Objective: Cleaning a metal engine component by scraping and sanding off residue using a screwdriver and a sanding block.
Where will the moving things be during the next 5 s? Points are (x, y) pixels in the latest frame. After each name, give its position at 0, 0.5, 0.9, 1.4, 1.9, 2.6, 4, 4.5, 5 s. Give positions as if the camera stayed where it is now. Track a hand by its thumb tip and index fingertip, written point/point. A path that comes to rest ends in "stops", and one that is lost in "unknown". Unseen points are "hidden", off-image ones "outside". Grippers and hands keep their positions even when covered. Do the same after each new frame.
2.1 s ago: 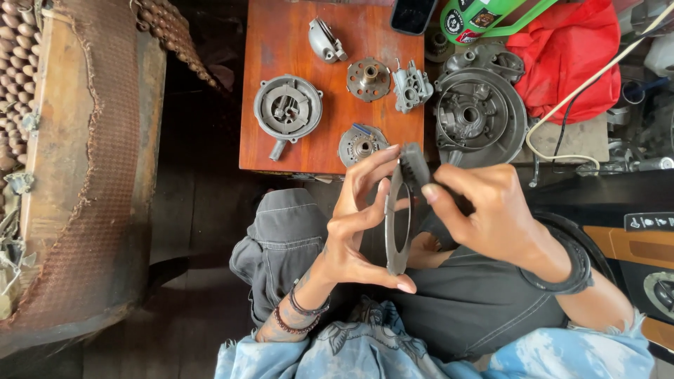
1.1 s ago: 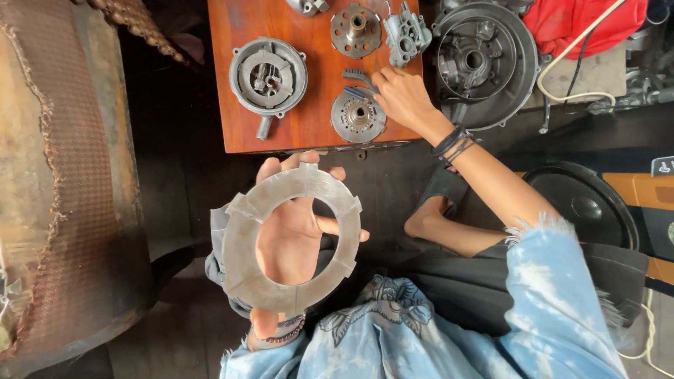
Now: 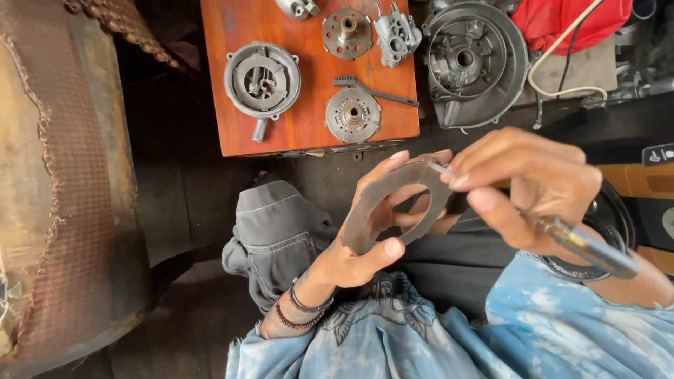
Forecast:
flat metal ring plate with tabs: (397, 205) (404, 200) (407, 199) (417, 220) (413, 227) (410, 227) (403, 224) stops
screwdriver with blue and clear handle: (537, 221) (553, 188) (537, 198) (550, 213) (549, 223) (546, 226) (530, 229) (537, 220) (545, 222)
left hand: (401, 244)/(403, 157) (408, 247)/(413, 150) (411, 253)/(413, 151) (428, 270)/(412, 170) (419, 270)/(414, 179) (414, 260)/(415, 187) (409, 254)/(414, 196) (409, 260)/(411, 203) (407, 257)/(415, 201)
right hand: (471, 186)/(462, 184) (459, 192)/(460, 182) (461, 193)/(464, 183) (470, 196)/(473, 195) (473, 203)/(480, 202) (468, 205)/(474, 203) (462, 211)/(462, 207) (469, 201)/(472, 201) (465, 207)/(469, 207)

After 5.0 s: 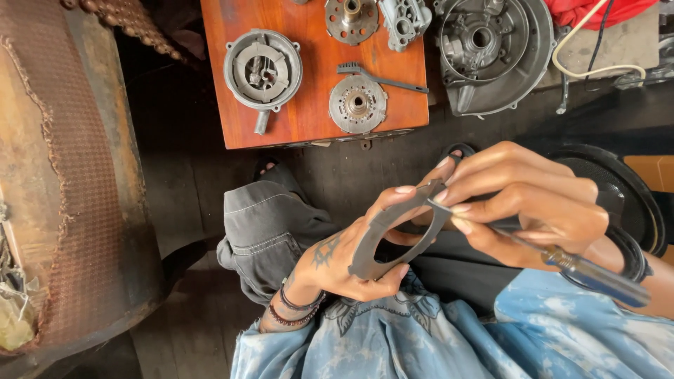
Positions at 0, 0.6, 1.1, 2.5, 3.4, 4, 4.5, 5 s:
screwdriver with blue and clear handle: (539, 249) (537, 254) (560, 246) (533, 242) (550, 231) (547, 241) (550, 242) (548, 249)
left hand: (404, 263)/(409, 209) (406, 264)/(414, 192) (408, 267)/(403, 185) (411, 249)/(416, 192) (409, 243)/(419, 187) (408, 246)/(410, 186) (407, 247)/(412, 193) (409, 249)/(420, 194)
right hand: (459, 219)/(465, 218) (457, 223)/(464, 225) (471, 222)/(476, 223) (462, 203)/(477, 207) (467, 195)/(469, 191) (468, 193)/(473, 196) (469, 192)/(477, 195) (469, 197)/(481, 200)

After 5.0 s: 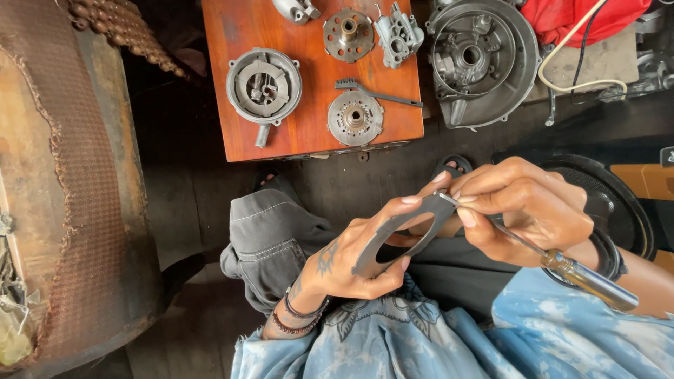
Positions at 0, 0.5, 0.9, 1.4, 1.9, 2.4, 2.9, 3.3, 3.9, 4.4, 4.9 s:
flat metal ring plate with tabs: (402, 234) (401, 234) (399, 232) (395, 233) (392, 232) (390, 232) (394, 234) (385, 229) (385, 226) (381, 231) (379, 233)
screwdriver with blue and clear handle: (537, 251) (532, 260) (528, 259) (518, 255) (527, 258) (517, 258) (528, 252) (513, 250) (515, 240) (507, 252) (511, 246)
left hand: (406, 255)/(416, 201) (403, 254)/(407, 200) (403, 253)/(408, 198) (405, 252)/(410, 193) (400, 251)/(408, 199) (404, 252)/(407, 191) (403, 251)/(408, 195) (393, 246)/(401, 196) (391, 248)/(398, 200) (391, 253)/(398, 202) (389, 250)/(394, 198)
right hand: (462, 203)/(473, 206) (456, 216)/(471, 217) (456, 214)/(464, 211) (455, 215)/(464, 213) (456, 222)/(458, 216) (449, 218)/(453, 215) (451, 211)/(459, 211) (441, 211)/(447, 210) (438, 203)/(449, 203) (436, 212)/(442, 210) (430, 210)/(436, 208)

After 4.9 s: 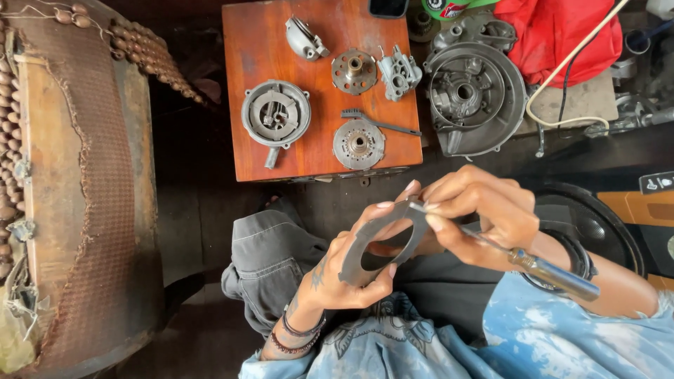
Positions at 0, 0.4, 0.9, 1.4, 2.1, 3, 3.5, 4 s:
right hand: (431, 219)/(436, 218) (439, 218)/(446, 219) (431, 217)/(439, 217) (428, 233)/(434, 230) (429, 229)/(436, 227) (427, 216)/(434, 214) (429, 220)/(441, 218) (435, 222)/(443, 222)

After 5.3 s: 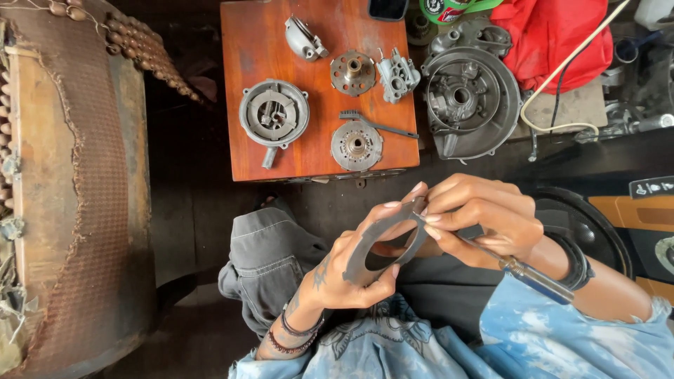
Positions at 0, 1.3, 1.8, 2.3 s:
screwdriver with blue and clear handle: (494, 256) (499, 258) (511, 260) (514, 258)
right hand: (433, 225)/(438, 225) (432, 230)/(436, 229) (445, 231)/(455, 231) (447, 229)/(446, 225)

